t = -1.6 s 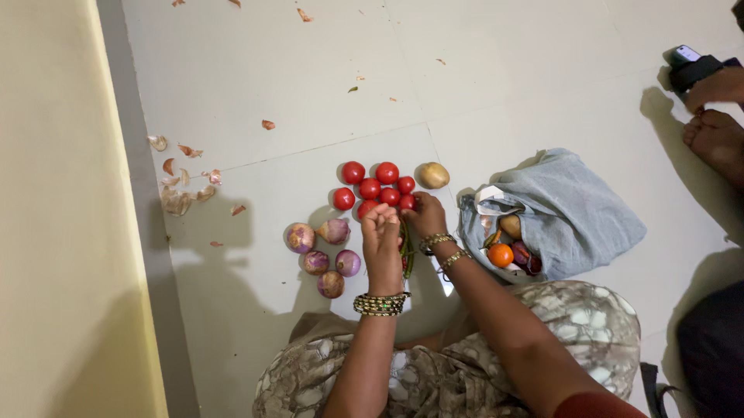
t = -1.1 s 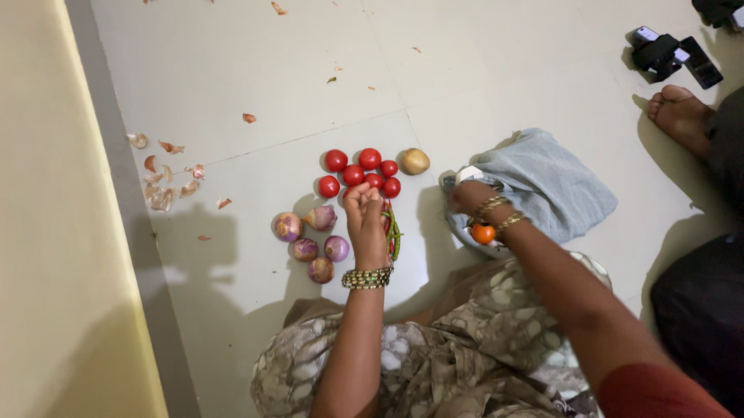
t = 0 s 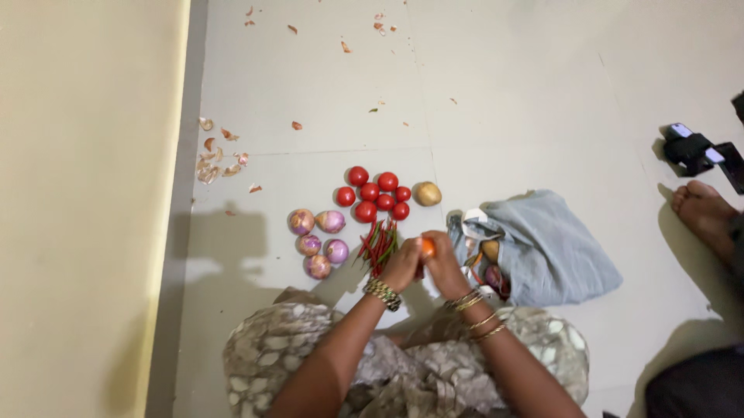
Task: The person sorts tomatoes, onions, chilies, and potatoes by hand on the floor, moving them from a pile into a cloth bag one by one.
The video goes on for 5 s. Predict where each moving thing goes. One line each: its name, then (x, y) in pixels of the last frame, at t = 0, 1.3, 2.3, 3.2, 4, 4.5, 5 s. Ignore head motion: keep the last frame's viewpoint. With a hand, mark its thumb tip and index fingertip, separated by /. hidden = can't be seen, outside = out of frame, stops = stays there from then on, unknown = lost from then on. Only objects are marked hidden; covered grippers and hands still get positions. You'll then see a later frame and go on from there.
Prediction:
orange tomato: (425, 246) (413, 242) (410, 239) (404, 239) (407, 243) (401, 240) (415, 244)
left hand: (418, 239)/(425, 252) (411, 245)/(406, 230) (403, 236)/(403, 230) (394, 232)/(397, 230) (411, 241)/(402, 230) (389, 229)/(395, 231) (419, 252)/(412, 229)
right hand: (423, 251)/(426, 237) (431, 234)/(411, 244) (413, 242)/(411, 230) (401, 253)/(405, 226) (418, 236)/(405, 242) (397, 255)/(403, 227) (430, 233)/(418, 254)

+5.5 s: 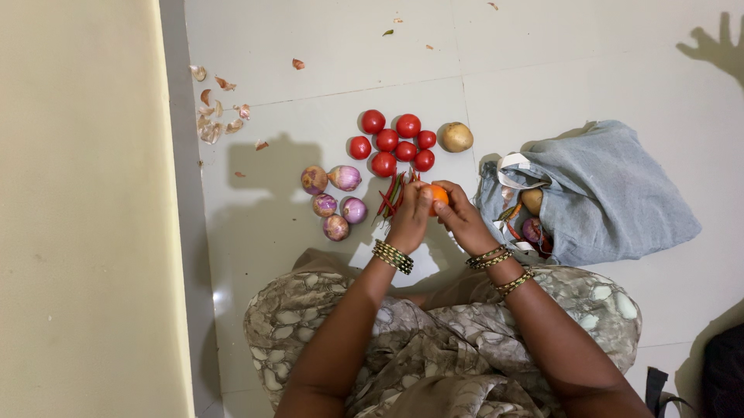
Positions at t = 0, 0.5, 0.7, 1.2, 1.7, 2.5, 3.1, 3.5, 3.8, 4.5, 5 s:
left hand: (427, 190)/(426, 186) (435, 198)/(430, 184) (449, 209)/(440, 185) (426, 190)/(426, 190) (435, 197)/(432, 186) (427, 190)/(425, 186) (443, 202)/(440, 185) (447, 204)/(436, 184) (427, 189)/(430, 190) (446, 202)/(435, 188) (419, 186)/(422, 189)
right hand: (436, 203)/(433, 187) (457, 190)/(437, 190) (467, 183)/(448, 200) (433, 207)/(434, 184) (449, 198)/(439, 189) (434, 208)/(437, 183) (460, 189)/(441, 192) (456, 192)/(439, 196) (438, 203)/(435, 183) (454, 193)/(441, 195) (426, 219)/(431, 186)

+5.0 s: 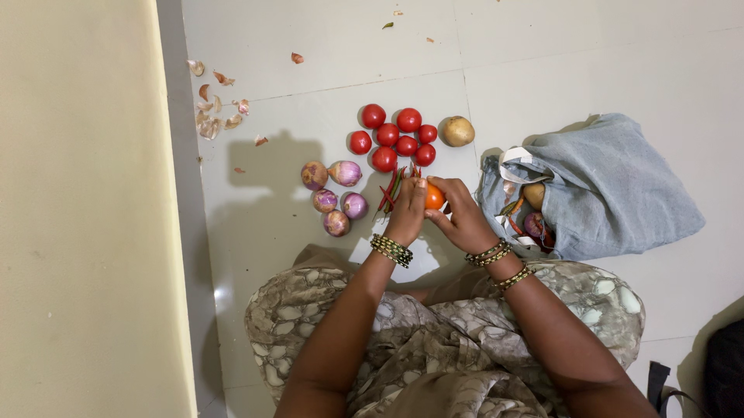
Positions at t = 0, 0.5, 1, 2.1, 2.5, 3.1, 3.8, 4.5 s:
left hand: (420, 180)/(423, 183) (445, 196)/(436, 175) (450, 199)/(435, 177) (438, 192)/(433, 177) (434, 191)/(432, 178) (449, 197)/(436, 173) (428, 186)/(431, 180) (433, 186)/(428, 177)
right hand: (427, 213)/(431, 180) (461, 183)/(440, 190) (456, 186)/(438, 191) (459, 182)/(443, 178) (444, 194)/(444, 175) (456, 185)/(438, 191) (453, 186)/(437, 179) (443, 191)/(437, 182)

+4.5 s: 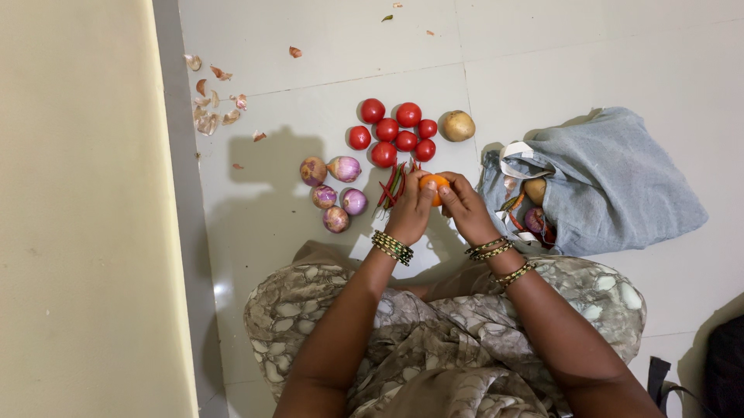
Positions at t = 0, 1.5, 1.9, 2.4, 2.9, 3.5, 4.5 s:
orange tomato: (434, 188) (440, 186) (443, 190) (432, 146) (383, 79) (404, 94) (404, 94)
blue-grey cloth bag: (600, 182) (600, 182) (600, 182) (600, 182) (600, 182) (579, 172) (604, 157)
left hand: (431, 183)/(427, 174) (441, 188)/(433, 175) (444, 194)/(438, 173) (435, 194)/(418, 180) (440, 203)/(425, 189) (441, 202)/(427, 187) (434, 216)/(422, 201)
right hand: (442, 188)/(436, 178) (449, 184)/(439, 177) (464, 173)/(441, 186) (433, 164)/(441, 141) (386, 100)/(393, 77) (638, 166)/(678, 164) (523, 185)/(541, 159)

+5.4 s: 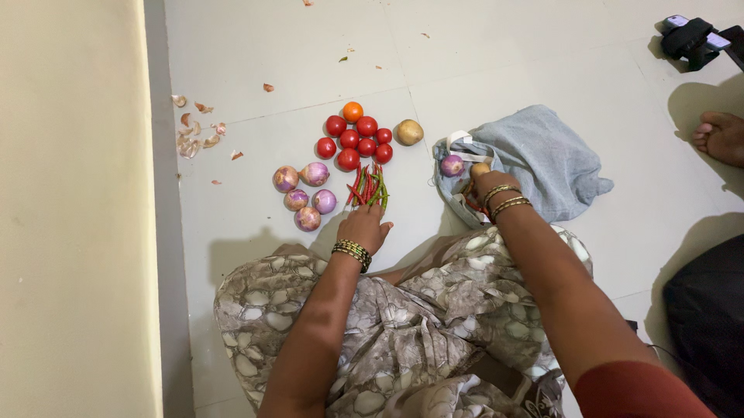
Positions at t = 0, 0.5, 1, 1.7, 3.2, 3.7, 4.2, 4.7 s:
pair of red chilies: hidden hidden (481, 171) (425, 187) (432, 172) (415, 186) (395, 175) (424, 190)
left hand: (390, 225)/(379, 214) (390, 227)/(381, 215) (391, 227)/(382, 216) (419, 206)/(415, 190) (433, 192)/(439, 203) (419, 211)/(427, 221) (396, 207)/(401, 210) (427, 226)/(422, 231)
right hand: (481, 195)/(481, 178) (472, 188)/(480, 178) (489, 151)/(496, 147) (447, 167)/(454, 162) (438, 178)/(442, 190) (420, 182)/(410, 190) (395, 201)/(383, 204) (438, 162)/(426, 177)

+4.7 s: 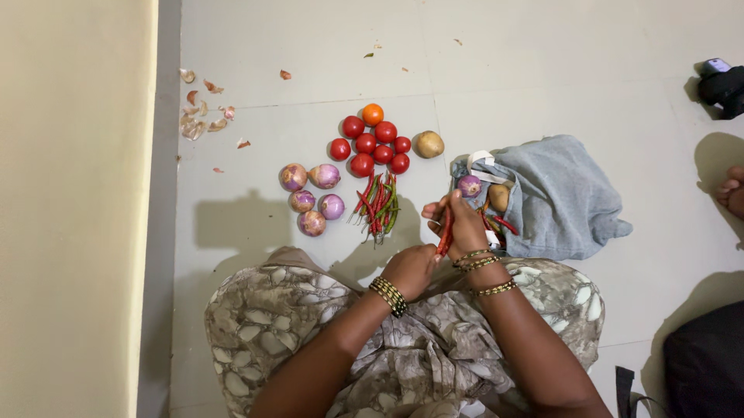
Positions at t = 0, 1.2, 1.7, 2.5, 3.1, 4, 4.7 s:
pair of red chilies: (445, 230) (385, 225) (408, 234) stops
long red chili: (505, 224) hidden hidden (504, 224) (504, 187) (407, 197) (432, 222)
left hand: (436, 257)/(430, 260) (381, 236)/(375, 236) (391, 238)/(383, 229) (399, 243)/(391, 233) (412, 244)/(408, 235) (403, 223)/(410, 220) (410, 230)/(412, 229)
right hand: (458, 191)/(442, 204) (499, 216)/(500, 218) (491, 217)/(495, 208) (520, 200)/(519, 193) (526, 185)/(531, 181) (417, 230)/(413, 224) (422, 229)/(417, 217)

